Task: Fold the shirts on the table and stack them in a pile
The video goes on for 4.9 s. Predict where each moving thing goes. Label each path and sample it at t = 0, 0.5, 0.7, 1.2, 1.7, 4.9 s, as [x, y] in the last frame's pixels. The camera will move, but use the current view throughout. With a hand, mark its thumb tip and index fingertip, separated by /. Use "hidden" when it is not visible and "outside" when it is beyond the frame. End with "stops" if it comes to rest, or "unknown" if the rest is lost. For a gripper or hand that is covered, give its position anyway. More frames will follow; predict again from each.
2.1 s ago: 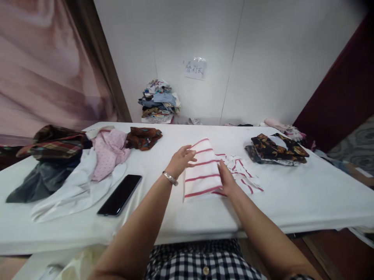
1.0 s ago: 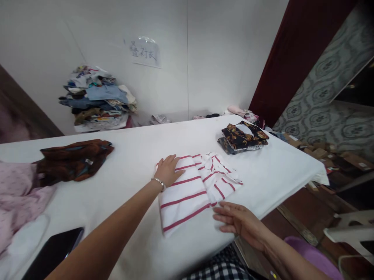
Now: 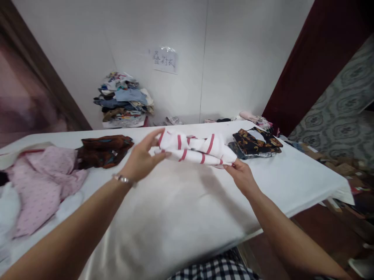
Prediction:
white shirt with red stripes: [196, 149] [190, 187] [190, 184] [189, 185] [259, 139] [259, 139]
left hand: [170, 153]/[164, 131] [161, 205]/[153, 193] [167, 198]/[162, 187] [188, 226]/[189, 208] [202, 228]/[206, 211] [173, 218]/[179, 207]
right hand: [224, 165]/[220, 160] [221, 200]/[216, 188] [216, 192]/[215, 180] [228, 203]/[222, 197] [211, 212]/[208, 197] [256, 154]/[257, 153]

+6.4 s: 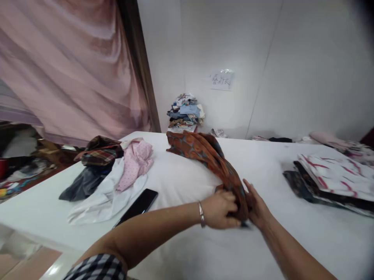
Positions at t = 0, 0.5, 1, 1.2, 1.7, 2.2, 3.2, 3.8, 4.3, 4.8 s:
brown and teal patterned shirt: [213, 163] [235, 193] [226, 186] [219, 194] [213, 192] [224, 203] [233, 181] [224, 183] [217, 201] [211, 202]
left hand: [243, 227]/[242, 218] [230, 180]/[223, 178] [171, 170]/[173, 174] [166, 186]/[169, 186] [211, 225]/[212, 210] [200, 207]/[195, 216] [205, 137]/[203, 135] [201, 187]/[198, 190] [183, 217]/[181, 217] [203, 222]/[200, 226]
right hand: [246, 184]/[239, 178] [236, 196]/[235, 191] [276, 176]/[275, 175] [265, 180]/[264, 174] [261, 213]/[257, 196] [303, 219]/[303, 216] [310, 188]/[314, 177] [246, 222]/[239, 220] [313, 224]/[307, 215] [253, 210]/[247, 204]

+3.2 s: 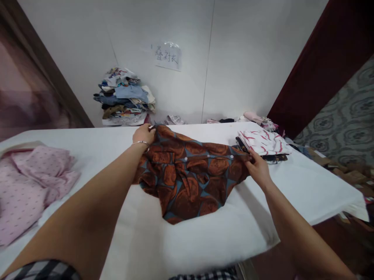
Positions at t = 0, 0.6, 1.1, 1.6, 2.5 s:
brown and teal patterned shirt: [190, 171] [181, 176] [174, 197] [167, 200] [172, 199]
left hand: [155, 129]/[151, 127] [157, 189]/[155, 193] [137, 236]/[134, 235] [163, 228]/[160, 233] [161, 231]/[163, 226]
right hand: [245, 160]/[247, 150] [206, 204]/[200, 204] [248, 186]/[245, 180] [210, 192]/[204, 189] [252, 161]/[250, 162]

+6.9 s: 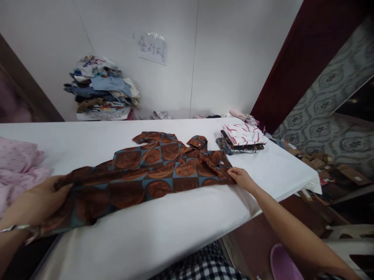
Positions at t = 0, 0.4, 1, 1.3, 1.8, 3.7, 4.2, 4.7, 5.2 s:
brown and teal patterned shirt: [155, 173] [158, 175] [165, 176] [166, 178] [173, 175] [175, 183] [179, 179] [169, 178] [175, 171]
right hand: [228, 171]/[227, 174] [228, 165]/[229, 162] [228, 176]/[225, 172] [237, 171]/[234, 170] [236, 170]/[235, 174] unknown

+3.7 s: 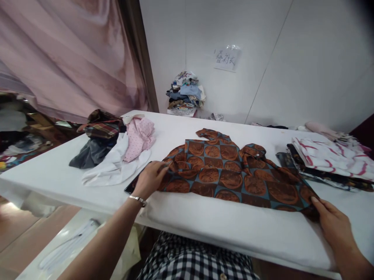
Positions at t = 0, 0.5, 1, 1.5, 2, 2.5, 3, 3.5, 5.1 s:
brown and teal patterned shirt: [225, 175] [228, 173] [219, 169] [225, 166] [224, 166] [232, 164] [218, 164] [217, 169] [210, 165]
left hand: [165, 168]/[166, 164] [179, 155]/[178, 158] [190, 155]/[187, 156] [256, 152]/[256, 146] [262, 148]/[253, 143] [244, 112]/[245, 112] [194, 132]/[198, 132] [197, 168]/[201, 161] unknown

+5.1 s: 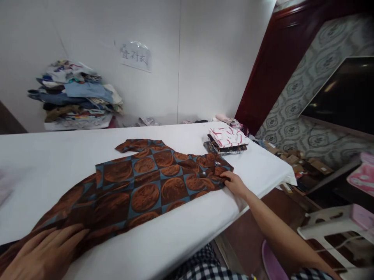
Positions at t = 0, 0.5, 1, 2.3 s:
brown and teal patterned shirt: [146, 185] [145, 186] [151, 193] [155, 197]
right hand: [226, 181]/[219, 177] [227, 172]/[228, 165] [231, 172]/[228, 169] [185, 136]/[185, 137]

